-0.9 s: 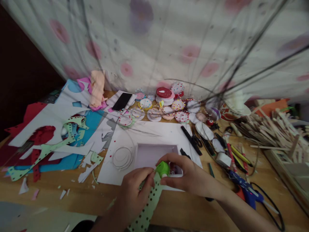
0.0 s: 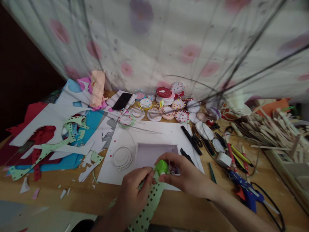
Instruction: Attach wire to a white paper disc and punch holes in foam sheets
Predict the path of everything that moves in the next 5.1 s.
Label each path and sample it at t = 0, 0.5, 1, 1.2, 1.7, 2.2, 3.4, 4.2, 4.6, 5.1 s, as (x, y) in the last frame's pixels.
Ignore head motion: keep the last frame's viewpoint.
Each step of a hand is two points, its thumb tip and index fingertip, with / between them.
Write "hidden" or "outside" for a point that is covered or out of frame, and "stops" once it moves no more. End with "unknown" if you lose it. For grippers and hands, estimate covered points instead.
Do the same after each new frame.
green craft hole punch: (162, 168) (160, 162) (158, 159) (159, 159) (167, 155) (163, 164) (161, 166) (158, 163) (170, 150) (166, 164)
light green perforated foam sheet: (149, 205) (140, 208) (138, 204) (142, 199) (144, 195) (145, 200) (145, 201) (140, 199) (144, 192) (145, 192)
left hand: (153, 174)/(156, 179) (165, 183)/(159, 160) (164, 172)/(163, 163) (157, 167)/(157, 171) (148, 168)/(146, 183) (150, 169)/(149, 182) (152, 169)/(154, 178) (162, 171)/(159, 163) (145, 164)/(142, 174) (147, 166)/(146, 174)
right hand: (156, 178)/(157, 170) (158, 170)/(157, 165) (154, 165)/(155, 162) (157, 165)/(157, 160) (166, 163)/(161, 150) (163, 175)/(157, 159) (159, 172)/(159, 169) (160, 169)/(157, 166) (167, 157)/(165, 153) (165, 175)/(162, 163)

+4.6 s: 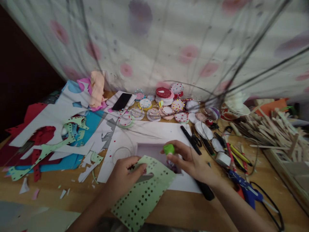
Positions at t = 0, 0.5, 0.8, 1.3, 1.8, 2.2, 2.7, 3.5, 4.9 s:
green craft hole punch: (169, 150) (165, 163) (164, 164) (167, 165) (165, 165) (165, 165) (162, 167) (159, 165) (161, 160)
light green perforated foam sheet: (143, 191) (144, 192) (148, 192) (147, 196) (148, 197) (149, 197) (147, 195) (139, 199) (143, 194)
left hand: (145, 164)/(141, 174) (147, 166)/(145, 174) (153, 171)/(150, 169) (152, 170)/(153, 175) (151, 169)/(153, 175) (153, 169)/(156, 173) (153, 168)/(155, 172) (163, 176)/(160, 158) (147, 164)/(151, 163)
right hand: (166, 157)/(164, 153) (164, 174)/(161, 163) (163, 175)/(160, 164) (167, 176)/(162, 164) (166, 175)/(162, 165) (166, 176)/(161, 165) (163, 177)/(159, 166) (163, 171)/(156, 166) (160, 171)/(156, 157)

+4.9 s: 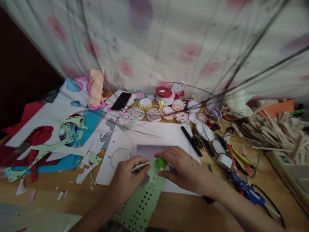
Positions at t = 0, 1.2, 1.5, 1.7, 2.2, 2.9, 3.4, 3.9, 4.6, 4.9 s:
green craft hole punch: (161, 163) (158, 164) (158, 163) (158, 164) (166, 158) (164, 163) (162, 165) (162, 163) (166, 162) (163, 160)
light green perforated foam sheet: (142, 198) (135, 202) (137, 202) (136, 201) (140, 198) (142, 201) (142, 201) (141, 199) (149, 198) (148, 199)
left hand: (147, 166)/(150, 166) (163, 178)/(161, 160) (160, 173)/(161, 160) (156, 173)/(158, 158) (149, 167)/(150, 171) (151, 168)/(152, 172) (151, 167)/(152, 171) (150, 165)/(152, 170) (151, 165)/(153, 169) (152, 168)/(154, 173)
right hand: (160, 174)/(155, 160) (164, 171)/(156, 166) (161, 169)/(155, 164) (158, 170)/(154, 162) (168, 165)/(160, 151) (164, 173)/(158, 159) (163, 175)/(156, 161) (162, 174)/(155, 159) (165, 172)/(159, 159) (163, 160)/(156, 158)

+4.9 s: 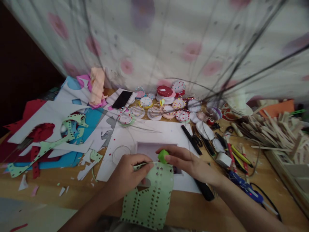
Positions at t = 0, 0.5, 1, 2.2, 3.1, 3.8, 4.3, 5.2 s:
green craft hole punch: (164, 157) (161, 158) (163, 161) (163, 166) (161, 162) (161, 161) (165, 152) (180, 161)
light green perforated foam sheet: (149, 195) (148, 196) (143, 197) (140, 194) (135, 202) (135, 195) (138, 194) (155, 187)
left hand: (152, 165)/(154, 170) (152, 165)/(154, 170) (149, 164)/(153, 171) (149, 161)/(153, 165) (169, 171)/(163, 154) (164, 173)/(159, 157) (147, 163)/(145, 164) (137, 166)/(138, 167)
right hand: (164, 157)/(157, 155) (161, 158)/(157, 160) (163, 169)/(157, 163) (162, 174)/(160, 169) (165, 168)/(159, 164) (165, 167)/(157, 160) (165, 158)/(162, 157) (179, 168)/(177, 160)

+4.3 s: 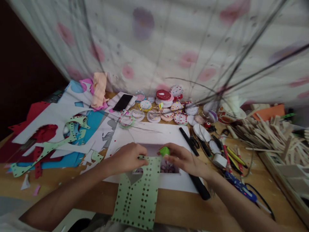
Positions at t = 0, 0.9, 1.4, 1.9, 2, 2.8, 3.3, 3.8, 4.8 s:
green craft hole punch: (164, 152) (178, 160) (177, 193) (178, 173) (180, 168) (185, 174) (174, 167) (166, 163) (163, 162)
light green perforated foam sheet: (138, 191) (155, 184) (153, 180) (158, 176) (158, 176) (156, 175) (152, 180) (157, 182) (154, 186)
left hand: (147, 162)/(145, 163) (138, 164)/(139, 165) (142, 171)/(142, 168) (147, 159)/(145, 152) (143, 158)/(140, 151) (130, 162)/(128, 152) (151, 164)/(151, 167) (158, 166)/(158, 170) (156, 160)/(158, 164)
right hand: (164, 157)/(161, 156) (177, 166)/(175, 159) (179, 208)/(172, 186) (180, 185)/(172, 168) (181, 179)/(174, 165) (184, 185)/(179, 170) (175, 178)/(169, 163) (167, 173)/(163, 165) (163, 173)/(163, 166)

